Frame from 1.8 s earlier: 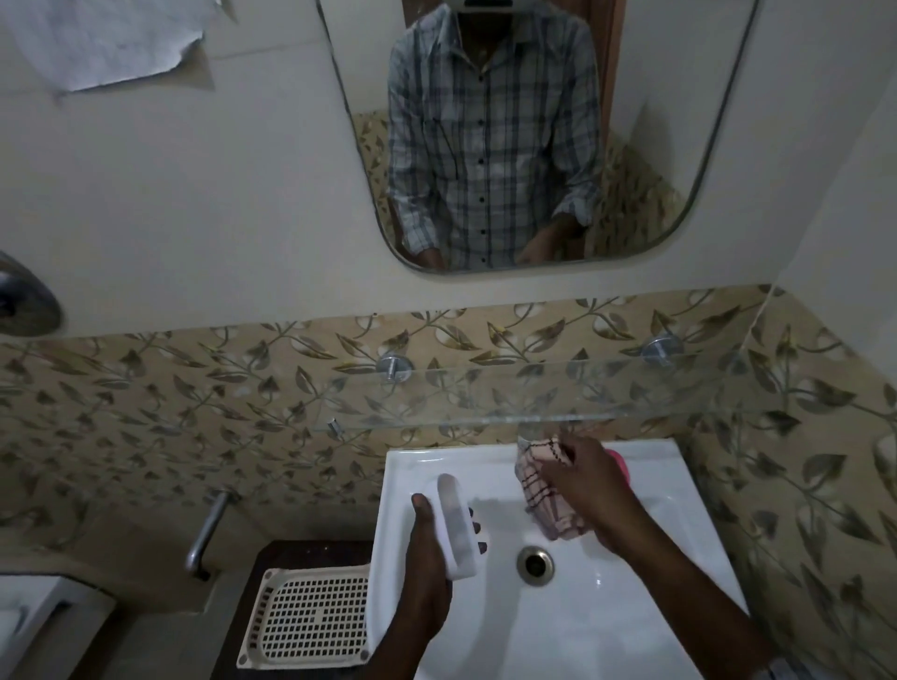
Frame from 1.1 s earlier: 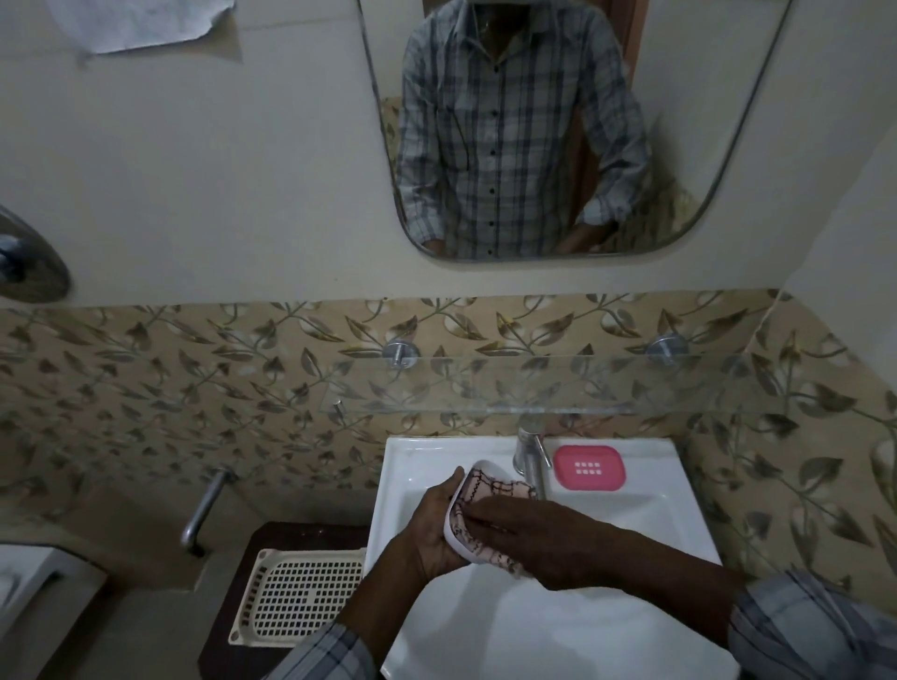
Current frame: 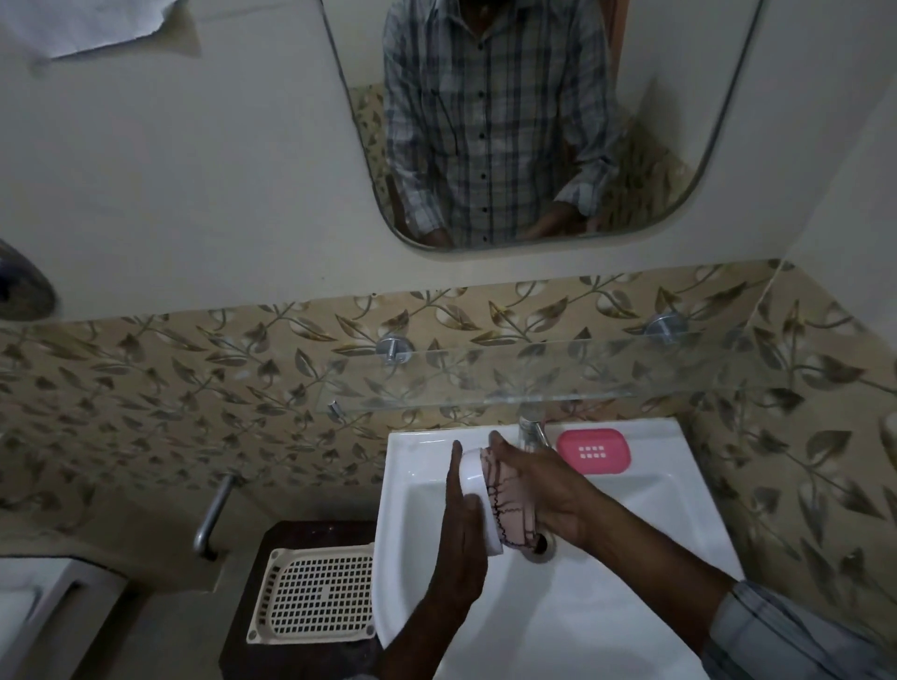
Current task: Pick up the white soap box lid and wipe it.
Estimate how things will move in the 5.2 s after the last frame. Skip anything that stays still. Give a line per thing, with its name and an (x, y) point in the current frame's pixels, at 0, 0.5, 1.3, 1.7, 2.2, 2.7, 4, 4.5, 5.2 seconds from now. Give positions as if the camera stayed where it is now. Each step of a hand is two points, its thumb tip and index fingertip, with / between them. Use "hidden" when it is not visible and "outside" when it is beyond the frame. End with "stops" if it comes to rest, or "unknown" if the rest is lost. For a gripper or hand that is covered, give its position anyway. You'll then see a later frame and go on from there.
white soap box lid: (478, 498) (483, 472) (495, 509) (484, 519) (457, 481) (469, 483) (480, 472) (444, 479) (431, 506)
pink plaid towel: (510, 501) (492, 497) (531, 461) (513, 475) (492, 488) (495, 459) (502, 446) (485, 488) (476, 450)
left hand: (473, 481)/(461, 445) (476, 440)/(519, 467) (489, 484)/(493, 487) (477, 475)/(475, 502) (440, 482)/(445, 492) (436, 459)/(449, 459) (488, 476)/(498, 476) (423, 476)/(425, 472) (410, 491)/(417, 492)
right hand: (478, 460)/(474, 473) (516, 518)/(482, 506) (520, 460)/(520, 428) (501, 476)/(480, 451) (497, 510)/(481, 463) (492, 464)/(477, 441) (493, 444)/(483, 427) (496, 454)/(476, 458) (454, 459)/(459, 439)

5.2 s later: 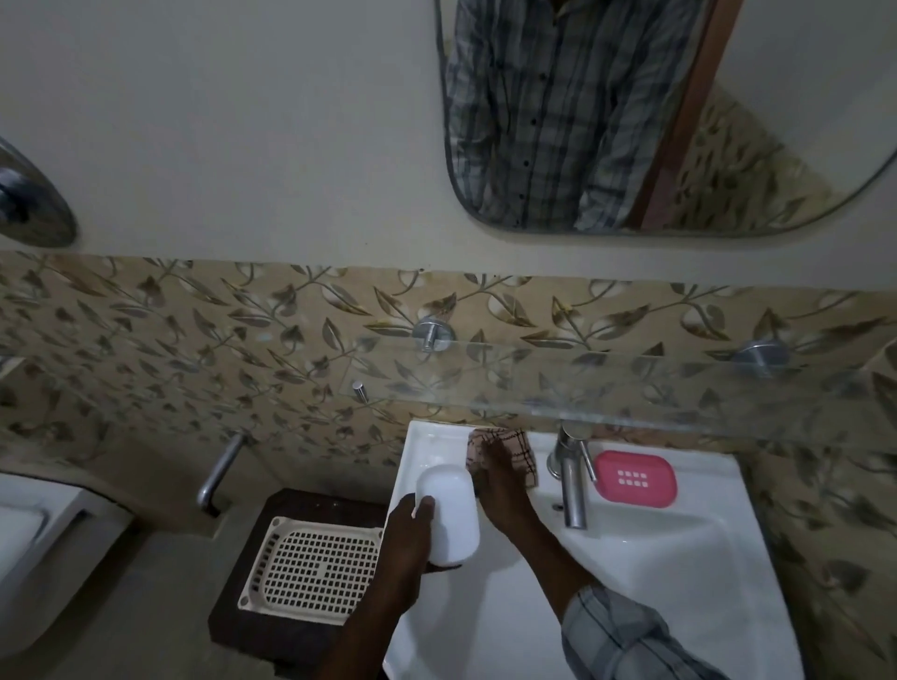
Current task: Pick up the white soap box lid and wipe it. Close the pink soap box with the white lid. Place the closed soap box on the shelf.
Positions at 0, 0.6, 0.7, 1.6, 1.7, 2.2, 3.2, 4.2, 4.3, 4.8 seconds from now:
white soap box lid: (450, 515) (506, 500) (504, 498) (544, 505) (545, 508) (543, 514) (562, 508) (588, 361) stops
pink soap box base: (634, 478) (634, 478) (634, 478) (582, 512) (574, 513) (568, 515) (587, 481) (585, 395) stops
left hand: (429, 495)/(436, 497) (482, 475)/(522, 473) (479, 476)/(516, 473) (562, 490)/(552, 462) (563, 490)/(556, 462) (558, 499)/(557, 464) (529, 502)/(524, 481) (560, 354)/(533, 369) (559, 344)/(532, 367) (445, 494)/(456, 503)
right hand: (480, 464)/(487, 443) (625, 489)/(626, 486) (653, 496)/(667, 516) (576, 505)/(587, 490) (566, 497)/(579, 485) (567, 516)/(571, 483) (575, 558)/(605, 518) (623, 357)/(642, 384) (627, 355)/(647, 391) (517, 535)/(515, 498)

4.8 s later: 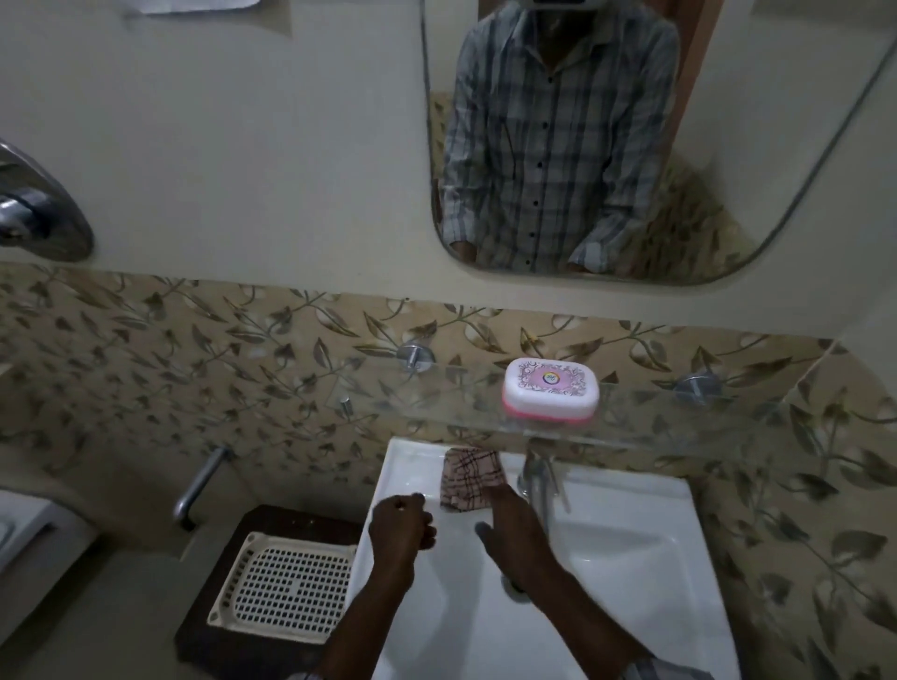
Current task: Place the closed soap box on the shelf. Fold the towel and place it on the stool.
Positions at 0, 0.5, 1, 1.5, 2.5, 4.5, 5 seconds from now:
pink plaid towel: (471, 478) (439, 483) (448, 512) (469, 515) (499, 540) (266, 560) (269, 564)
left hand: (418, 505)/(428, 514) (410, 516)/(452, 544) (415, 502)/(440, 506) (454, 467)/(469, 497) (434, 516)/(439, 515) (277, 565)/(276, 576) (268, 563)/(268, 552)
right hand: (482, 544)/(482, 510) (466, 484)/(461, 472) (491, 516)/(479, 497) (504, 503)/(501, 481) (548, 500)/(534, 509) (315, 573)/(325, 550) (313, 579)/(319, 559)

